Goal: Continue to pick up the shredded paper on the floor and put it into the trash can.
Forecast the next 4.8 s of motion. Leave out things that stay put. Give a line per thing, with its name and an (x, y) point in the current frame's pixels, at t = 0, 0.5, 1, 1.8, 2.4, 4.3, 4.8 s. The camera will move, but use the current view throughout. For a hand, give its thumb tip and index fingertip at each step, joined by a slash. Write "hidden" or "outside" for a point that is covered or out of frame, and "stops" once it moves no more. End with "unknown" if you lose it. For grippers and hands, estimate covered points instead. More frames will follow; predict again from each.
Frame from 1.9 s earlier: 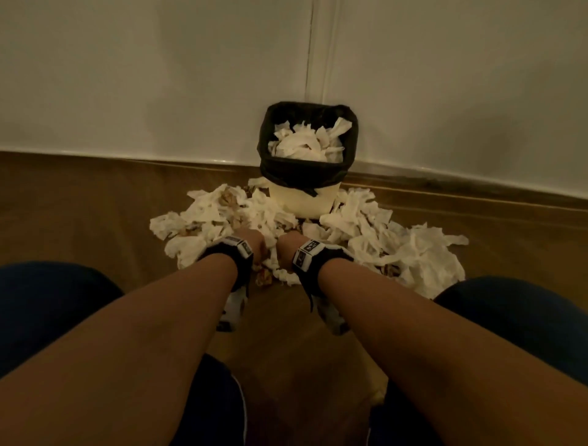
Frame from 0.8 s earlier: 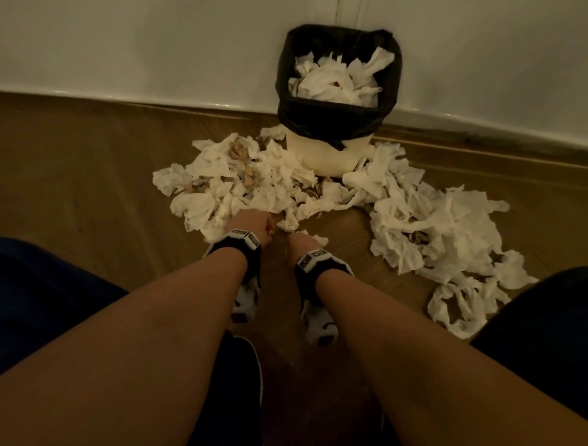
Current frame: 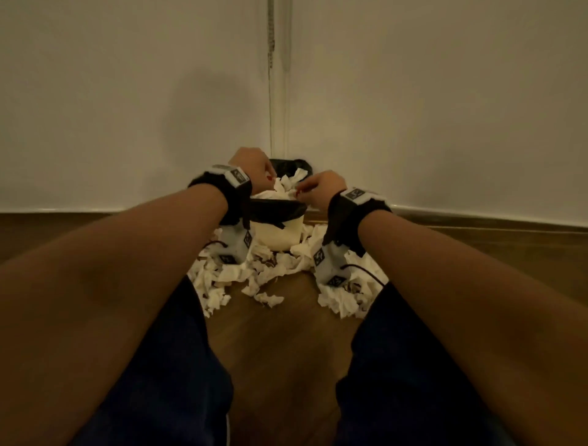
small reddish-brown scraps: (296, 191) (309, 180) (296, 189) (286, 191) (278, 193) stops
small white paper scrap: (269, 300) (269, 300) (269, 300) (269, 300) (269, 300) (321, 183) (302, 169)
left hand: (274, 179)/(274, 178) (289, 182)/(286, 174) (282, 192)/(280, 187) (277, 202)/(278, 195) (275, 224)/(267, 237) (254, 153)/(253, 155) (256, 155)/(263, 156)
right hand: (296, 195)/(293, 189) (307, 182)/(308, 182) (302, 188)/(297, 186) (296, 214)/(289, 202) (283, 242)/(286, 246) (314, 180)/(315, 174) (305, 172)/(301, 168)

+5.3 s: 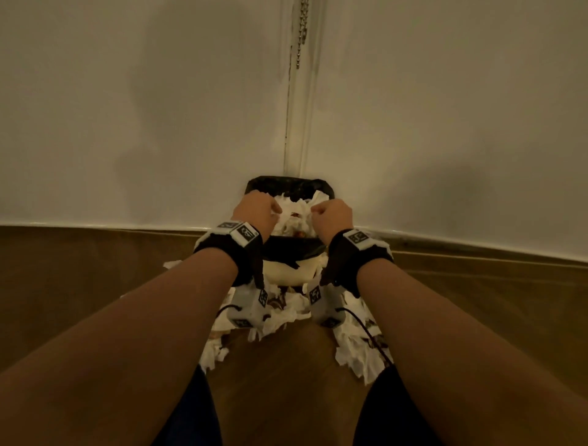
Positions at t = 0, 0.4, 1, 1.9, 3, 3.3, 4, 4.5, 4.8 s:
small white paper scrap: (311, 211) (304, 223) hidden hidden hidden hidden hidden hidden hidden
wad of white and brown shredded paper: hidden hidden hidden (215, 308) (211, 298) (224, 297) (291, 249) (393, 216) (409, 225)
handful of white shredded paper: hidden hidden hidden (162, 331) (166, 326) (156, 324) (194, 254) (294, 193) (295, 185)
left hand: (276, 210)/(279, 209) (285, 231)/(285, 228) (286, 203)/(273, 220) (153, 359)/(164, 356) (162, 338)/(158, 327) (138, 335)/(145, 320) (194, 282)/(178, 247) (287, 211)/(292, 178) (294, 196)/(297, 171)
right hand: (318, 210)/(313, 211) (296, 252)/(296, 228) (335, 220)/(330, 214) (213, 306)/(219, 312) (218, 302)/(216, 291) (223, 307)/(228, 293) (299, 250)/(281, 239) (387, 207)/(386, 198) (401, 214)/(396, 199)

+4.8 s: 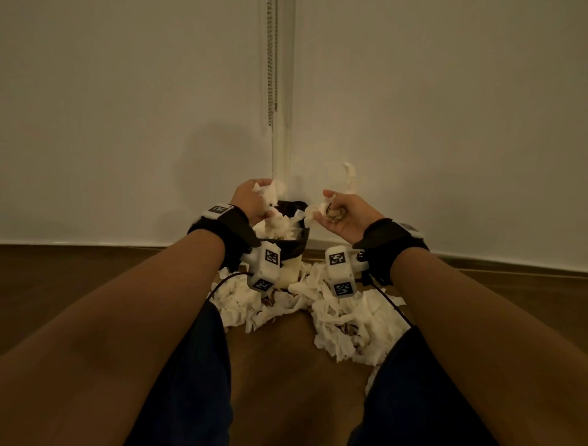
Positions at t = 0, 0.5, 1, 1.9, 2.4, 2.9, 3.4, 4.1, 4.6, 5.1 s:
wad of white and brown shredded paper: (334, 211) (315, 201) (311, 214) (283, 223) (280, 222) hidden hidden hidden hidden hidden
handful of white shredded paper: (270, 194) (267, 201) (254, 197) (269, 226) (271, 223) hidden hidden hidden hidden hidden
left hand: (267, 198)/(270, 185) (258, 180)/(265, 180) (248, 192)/(254, 177) (259, 226)/(263, 220) (266, 229)/(266, 230) (277, 228)/(266, 231) (273, 221)/(268, 231) (188, 272)/(196, 276) (203, 340)/(192, 326) (216, 339)/(182, 338)
right hand: (329, 204)/(323, 194) (318, 195)/(308, 191) (312, 208)/(304, 203) (285, 223)/(287, 222) (273, 233)/(273, 229) (281, 244)/(289, 239) (277, 237)/(281, 237) (234, 232)/(237, 239) (229, 311)/(230, 318) (232, 321)/(236, 330)

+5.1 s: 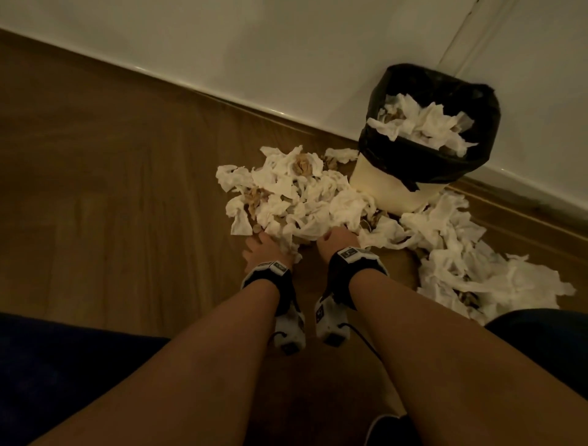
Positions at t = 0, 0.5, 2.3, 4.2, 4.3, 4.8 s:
clump of white paper shreds: (299, 230) (281, 228) (458, 205) (431, 122) (432, 125) (429, 119)
left hand: (297, 249)/(259, 233) (243, 242)/(239, 234) (394, 195)/(374, 200) (401, 120)/(394, 111) (408, 128)/(404, 121) (423, 134)/(411, 130)
right hand: (322, 237)/(324, 249) (302, 247)/(300, 232) (497, 172)/(475, 166) (441, 149)/(452, 124) (444, 145)/(452, 118) (413, 151)/(416, 137)

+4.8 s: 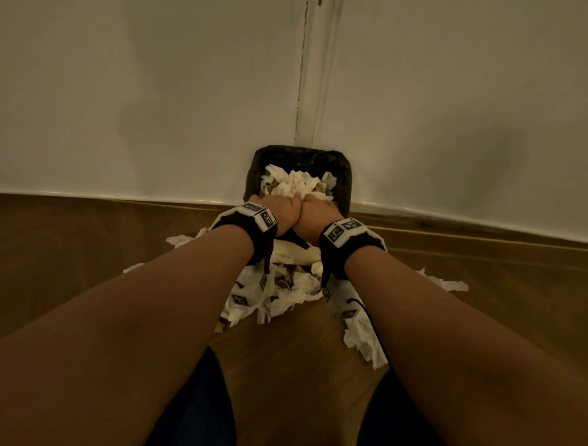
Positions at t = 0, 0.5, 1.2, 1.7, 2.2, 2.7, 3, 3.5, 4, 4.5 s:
tan paper scrap: hidden hidden hidden hidden hidden (226, 317) (239, 279) (297, 188) (324, 156) (284, 175)
crumpled white paper piece: hidden hidden hidden (238, 306) (235, 300) (253, 292) (280, 274) (375, 204) (364, 191) (348, 197)
left hand: (295, 202)/(290, 197) (295, 192)/(289, 192) (237, 238)/(223, 248) (218, 322)/(224, 314) (218, 330)/(218, 319) (220, 327)/(220, 323) (234, 291)/(233, 285) (302, 200)/(293, 191) (329, 169)/(322, 159) (294, 177)/(289, 169)
right hand: (291, 218)/(294, 203) (299, 205)/(301, 207) (259, 249)/(271, 257) (244, 325)/(243, 317) (229, 321)/(229, 310) (248, 301)/(256, 283) (279, 278)/(278, 260) (377, 197)/(377, 200) (368, 199)/(350, 179) (352, 184)/(347, 185)

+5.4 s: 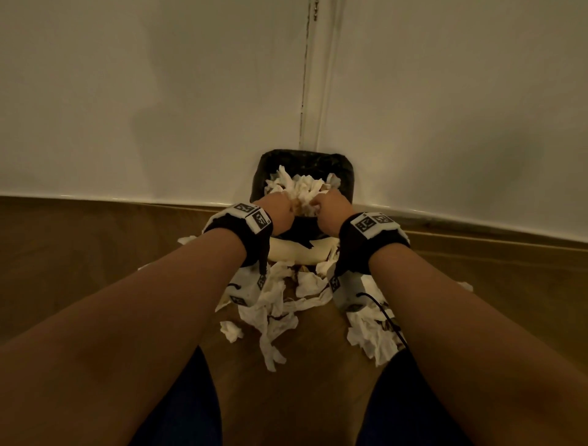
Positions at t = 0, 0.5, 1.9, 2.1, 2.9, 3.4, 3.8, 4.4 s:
twisted white paper strip: (272, 344) (272, 344) (272, 344) (272, 344) (243, 350) (296, 326) (325, 303) (366, 206)
left hand: (289, 208)/(287, 211) (290, 216)/(297, 206) (234, 329)/(258, 303) (259, 340)/(264, 312) (219, 348)/(217, 329) (224, 304)/(229, 295) (247, 252)/(243, 249) (280, 200)/(291, 166)
right hand: (319, 214)/(313, 205) (323, 217)/(317, 212) (268, 364)/(297, 319) (282, 349)/(296, 319) (272, 351)/(274, 348) (294, 330)/(296, 318) (339, 298)/(326, 283) (341, 207)/(352, 191)

